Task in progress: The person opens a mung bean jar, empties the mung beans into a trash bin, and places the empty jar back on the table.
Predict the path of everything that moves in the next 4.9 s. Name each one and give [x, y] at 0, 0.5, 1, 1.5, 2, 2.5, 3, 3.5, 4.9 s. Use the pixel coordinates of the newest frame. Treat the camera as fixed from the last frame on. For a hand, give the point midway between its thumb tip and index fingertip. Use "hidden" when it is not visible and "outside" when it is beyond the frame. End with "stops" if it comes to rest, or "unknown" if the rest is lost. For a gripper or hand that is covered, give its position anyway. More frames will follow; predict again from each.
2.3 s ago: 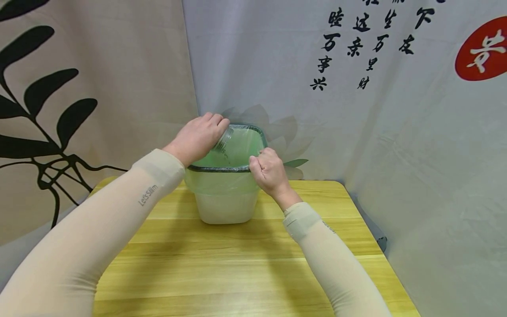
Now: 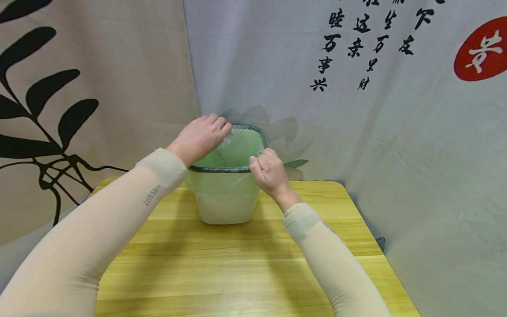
small clear jar: [224, 139] [225, 139] hidden hidden hidden hidden [210, 131] [192, 125] [139, 180]
left hand: [215, 132] [214, 132] [218, 132] [219, 137] [218, 139] [215, 133] [204, 128] [193, 125] [150, 179]

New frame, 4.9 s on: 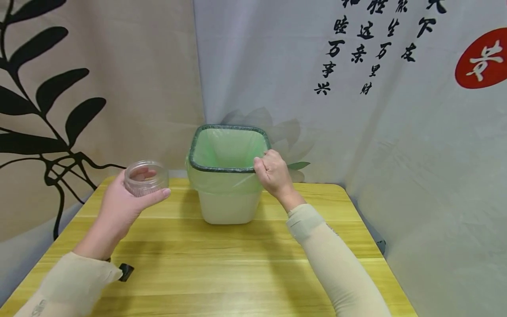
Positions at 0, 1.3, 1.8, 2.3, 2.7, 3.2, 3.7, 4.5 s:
small clear jar: [146, 180] [150, 205] [157, 213] [167, 221] [177, 225] [186, 230] [192, 233] [196, 238]
left hand: [156, 179] [159, 201] [166, 208] [174, 217] [183, 222] [191, 228] [196, 231] [200, 237]
right hand: [258, 167] [280, 170] [301, 188] [309, 208] [307, 220] [307, 230] [308, 234] [308, 238]

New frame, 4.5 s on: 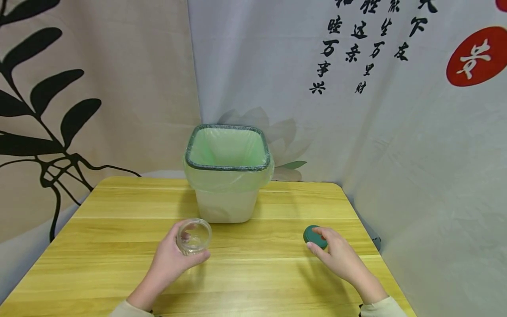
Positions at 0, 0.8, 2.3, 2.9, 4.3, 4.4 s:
small clear jar: [193, 238] [198, 244] [213, 251] [228, 251] [259, 238] [261, 238]
left hand: [198, 236] [203, 243] [216, 252] [231, 252] [257, 239] [258, 238]
right hand: [305, 236] [305, 237] [297, 246] [295, 248] stops

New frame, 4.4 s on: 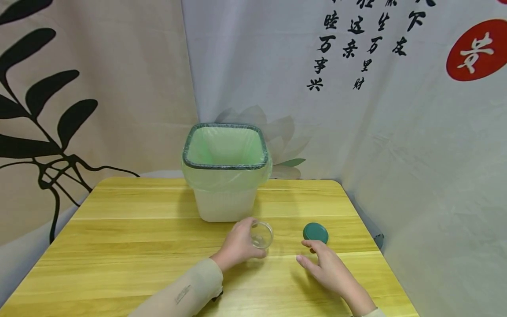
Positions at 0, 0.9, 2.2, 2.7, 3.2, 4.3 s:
small clear jar: [260, 237] [270, 239] stops
left hand: [257, 237] [267, 241] [263, 239] [251, 241] [240, 245] [201, 245]

